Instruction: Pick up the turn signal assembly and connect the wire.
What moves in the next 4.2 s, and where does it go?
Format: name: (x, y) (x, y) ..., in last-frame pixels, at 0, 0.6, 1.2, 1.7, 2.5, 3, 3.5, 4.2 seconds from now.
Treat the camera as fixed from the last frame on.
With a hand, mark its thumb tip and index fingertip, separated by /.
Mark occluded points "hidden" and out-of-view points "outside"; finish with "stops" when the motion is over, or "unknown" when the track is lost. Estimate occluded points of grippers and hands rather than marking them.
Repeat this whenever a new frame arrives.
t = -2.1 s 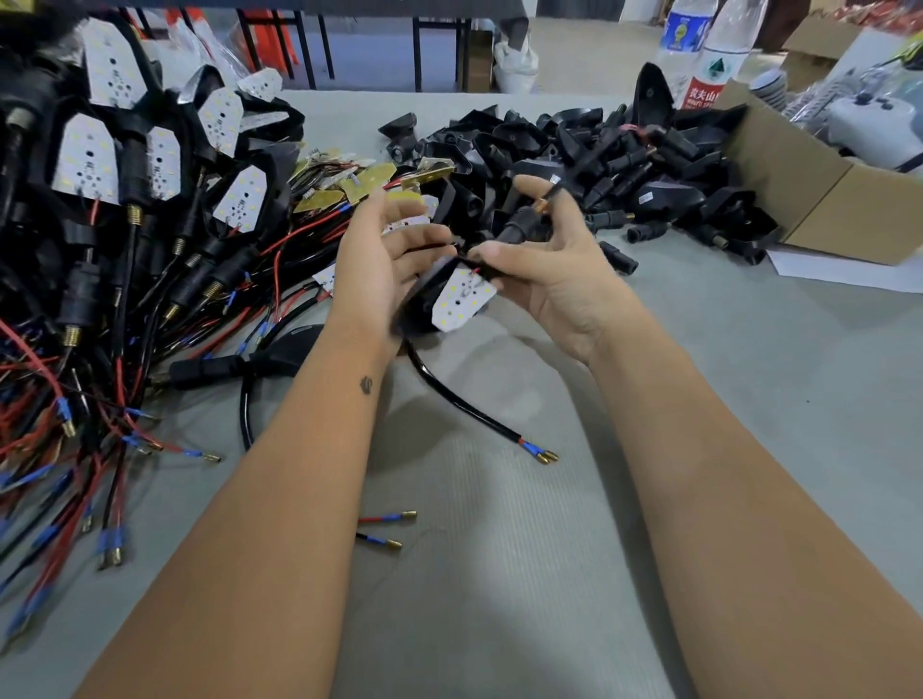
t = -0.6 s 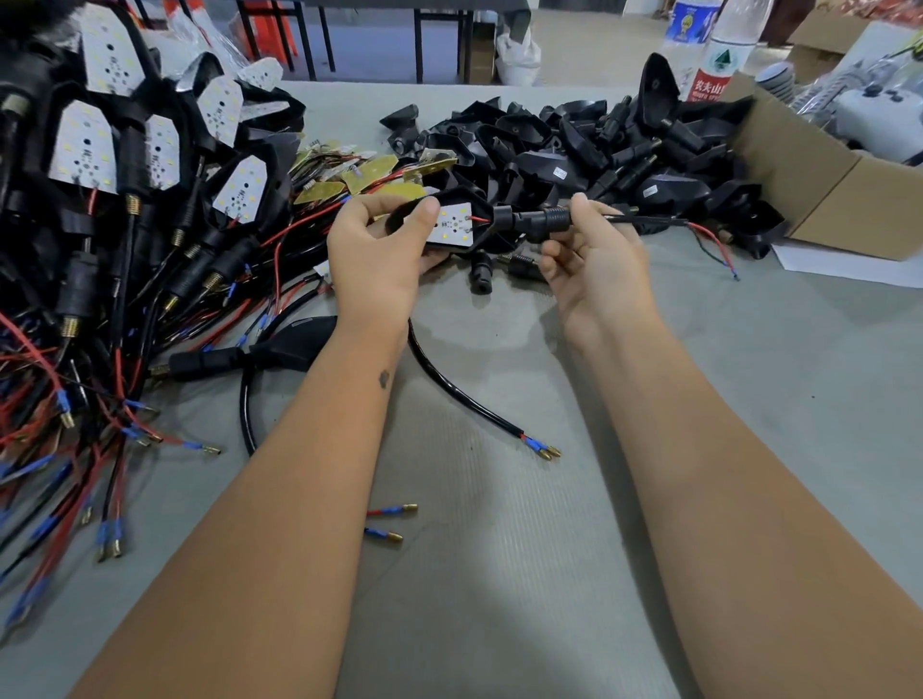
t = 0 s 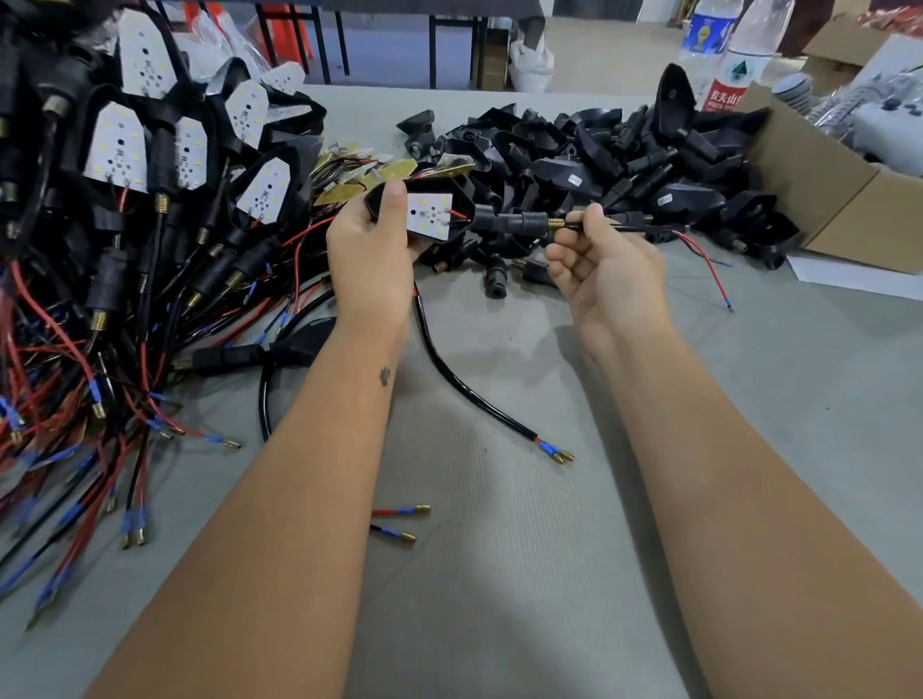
black turn signal assembly with stalk and cable: (473, 221) (389, 183) outside (63, 4) hidden hidden hidden hidden
LED board with black and red cable: (459, 386) (459, 386) hidden hidden (480, 239) (491, 218) (596, 352) (429, 230)
bunch of wired yellow and white LED boards: (361, 180) (361, 180) (361, 180) (361, 180) (406, 190) (415, 211) (414, 221) (343, 144)
left hand: (390, 186)/(412, 196) (323, 166)/(330, 160) outside (38, 22)/outside (379, 220)/(368, 183) (375, 237)/(398, 232) (331, 246)/(336, 220) (313, 185)/(307, 193)
right hand: (585, 210)/(566, 221) (502, 201)/(514, 196) outside (204, 244)/(192, 201) (497, 246)/(479, 235) (507, 208)/(500, 217) (445, 284)/(448, 284) (447, 236)/(435, 233)

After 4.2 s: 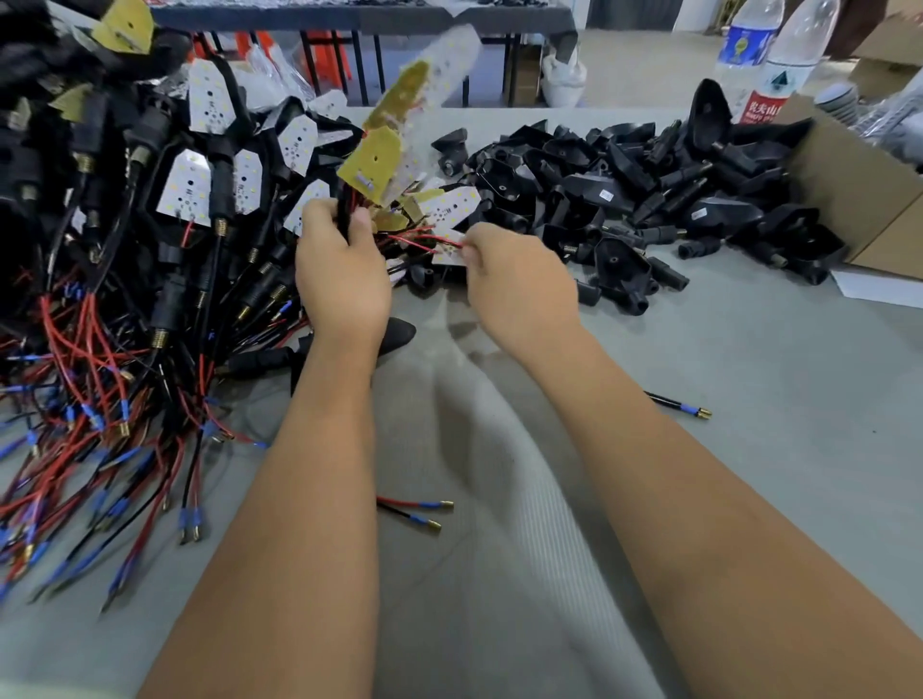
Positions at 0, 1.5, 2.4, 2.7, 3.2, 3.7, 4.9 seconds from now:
LED board with black and red cable: (461, 246) (637, 193) (542, 295) (558, 272) (560, 270) (570, 276) (600, 260)
bunch of wired yellow and white LED boards: (382, 166) (458, 242) (445, 236) stops
left hand: (353, 204)/(347, 211) (433, 262)/(417, 213) (529, 256)/(534, 281) (517, 290)/(537, 310) (515, 274)/(532, 290) (533, 279)/(552, 290) (461, 267)/(457, 296)
right hand: (478, 251)/(466, 248) (635, 208)/(618, 209) (564, 193)/(556, 191) (601, 235)/(601, 242) (579, 234)/(580, 235) (587, 238)/(585, 237) (674, 225)/(664, 223)

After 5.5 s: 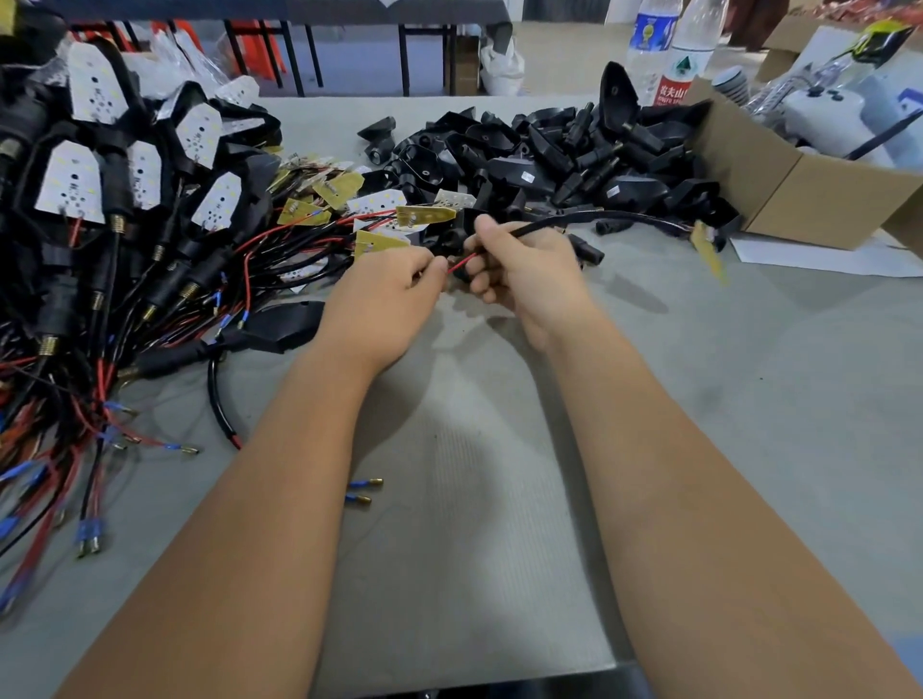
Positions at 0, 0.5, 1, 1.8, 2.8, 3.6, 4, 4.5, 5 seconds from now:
LED board with black and red cable: (562, 219) (604, 208) (605, 223) (610, 205) (620, 201) (602, 202) (615, 196) (585, 223) (578, 213)
black turn signal housing: hidden hidden hidden (494, 278) (422, 260) (442, 248) (446, 241) (418, 221) (441, 246)
left hand: (439, 253)/(429, 292) (466, 268)/(470, 276) (466, 280)/(472, 293) (448, 241)/(478, 265) (435, 274)/(419, 235) (436, 247)/(415, 223) (446, 244)/(419, 211) (394, 215)/(409, 212) (428, 228)/(439, 226)
right hand: (479, 225)/(470, 253) (520, 215)/(515, 223) (524, 231)/(518, 262) (535, 195)/(511, 230) (538, 193)/(516, 210) (489, 205)/(484, 201) (498, 199)/(499, 189) (467, 233)/(465, 227) (462, 235)/(458, 228)

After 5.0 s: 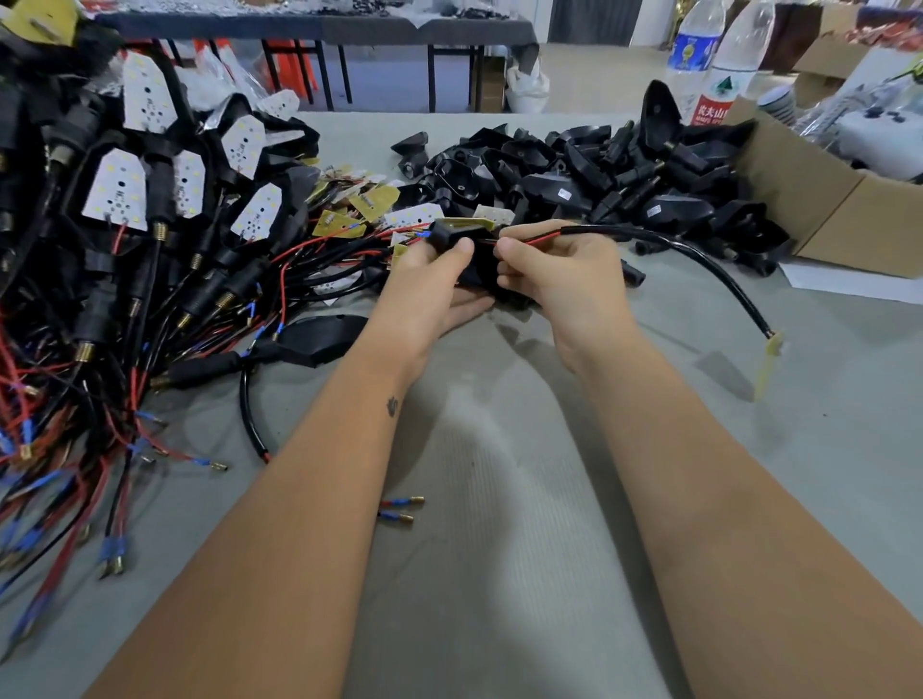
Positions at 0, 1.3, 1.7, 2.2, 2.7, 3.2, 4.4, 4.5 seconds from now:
LED board with black and red cable: (627, 232) (564, 246) (530, 244) (488, 243) (398, 229) (386, 225) (370, 241) (374, 240)
left hand: (466, 243)/(478, 242) (429, 236)/(463, 236) (422, 241)/(463, 238) (410, 236)/(447, 229) (430, 233)/(468, 234) (420, 230)/(456, 233) (426, 235)/(458, 229) (444, 237)/(476, 235)
right hand: (503, 251)/(499, 244) (497, 244)/(479, 231) (542, 229)/(542, 240) (527, 225)/(526, 233) (501, 255)/(500, 272) (574, 225)/(562, 226) (513, 262)/(522, 254) (503, 261)/(512, 255)

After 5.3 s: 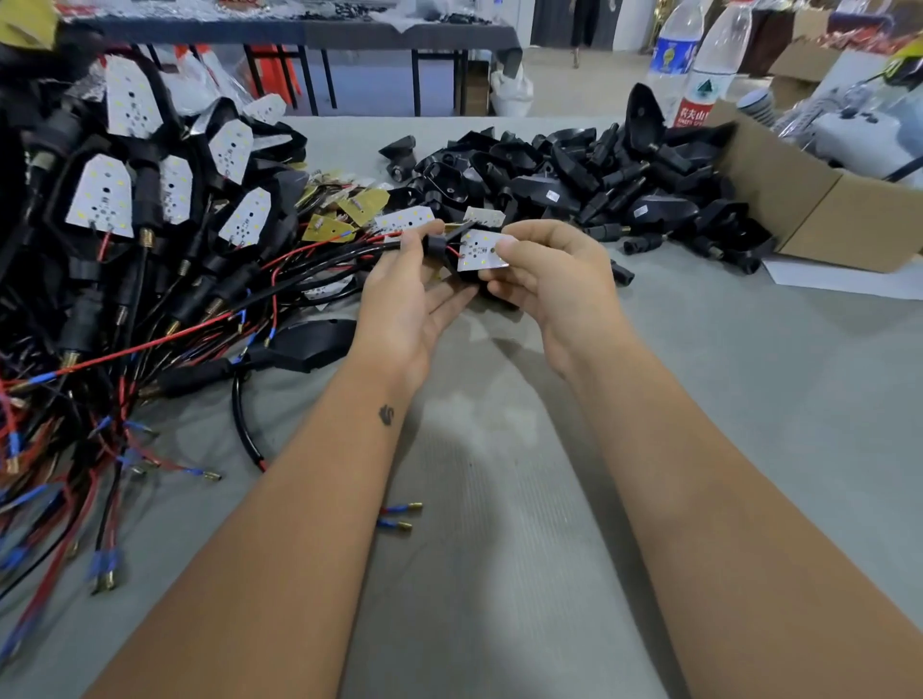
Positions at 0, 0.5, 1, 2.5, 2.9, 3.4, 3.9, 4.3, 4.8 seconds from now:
LED board with black and red cable: (339, 259) (343, 255) (331, 230) (420, 364) (419, 377) (422, 400) (420, 400) (436, 415) (432, 410)
black turn signal housing: (473, 254) (486, 262) (480, 292) (551, 455) (554, 466) (551, 480) (548, 491) (543, 496) (539, 493)
left hand: (412, 231)/(448, 226) (405, 233)/(446, 238) (432, 228)/(473, 247) (388, 230)/(420, 235) (390, 221)/(407, 241) (435, 252)/(457, 249) (441, 260)/(452, 269) (447, 258)/(462, 259) (475, 270)/(483, 279)
right hand: (498, 250)/(499, 241) (494, 260)/(516, 247) (493, 202)/(492, 267) (570, 264)/(546, 248) (552, 275)/(534, 263) (552, 275)/(548, 286) (564, 265)/(557, 279) (543, 245)/(568, 253) (552, 233)/(558, 229)

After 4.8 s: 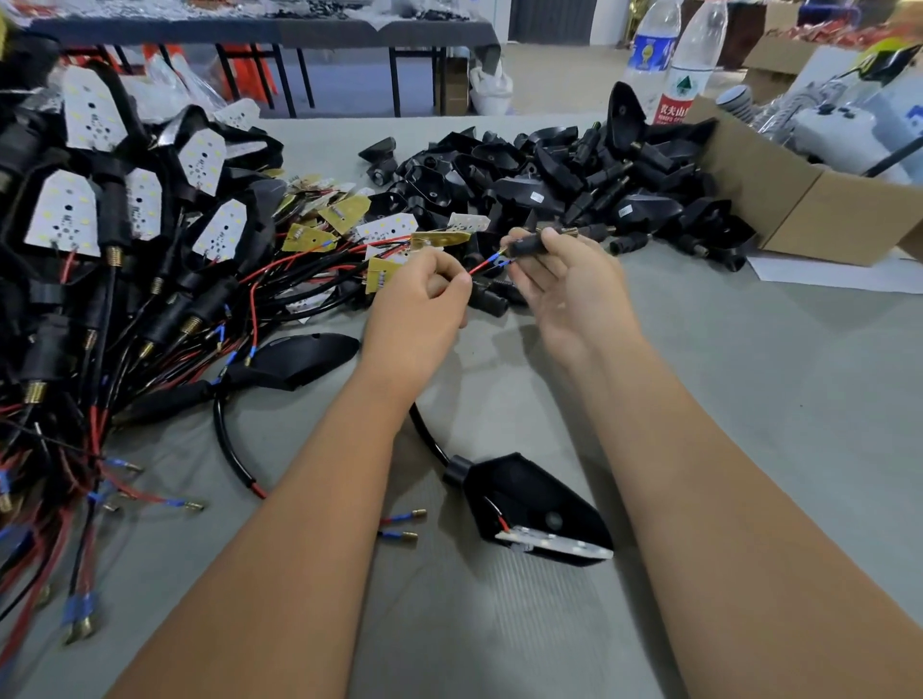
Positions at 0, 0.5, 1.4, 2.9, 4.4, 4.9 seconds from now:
LED board with black and red cable: (421, 425) (418, 419) (418, 415) (433, 397) (480, 354) (471, 358)
black turn signal housing: (534, 507) (529, 506) (534, 506) (533, 530) (517, 521) (519, 521)
black rubber mounting stalk: (529, 245) (525, 249) (504, 248) (462, 267) (505, 260) (501, 259)
left hand: (460, 279)/(469, 288) (460, 265)/(452, 277) (441, 258)/(438, 266) (426, 254)/(437, 266) (444, 276)/(452, 283) (449, 275)/(463, 280)
right hand: (538, 238)/(544, 234) (531, 241)/(495, 243) (509, 237)/(499, 233) (484, 253)/(483, 241) (528, 258)/(535, 248) (523, 256)/(528, 245)

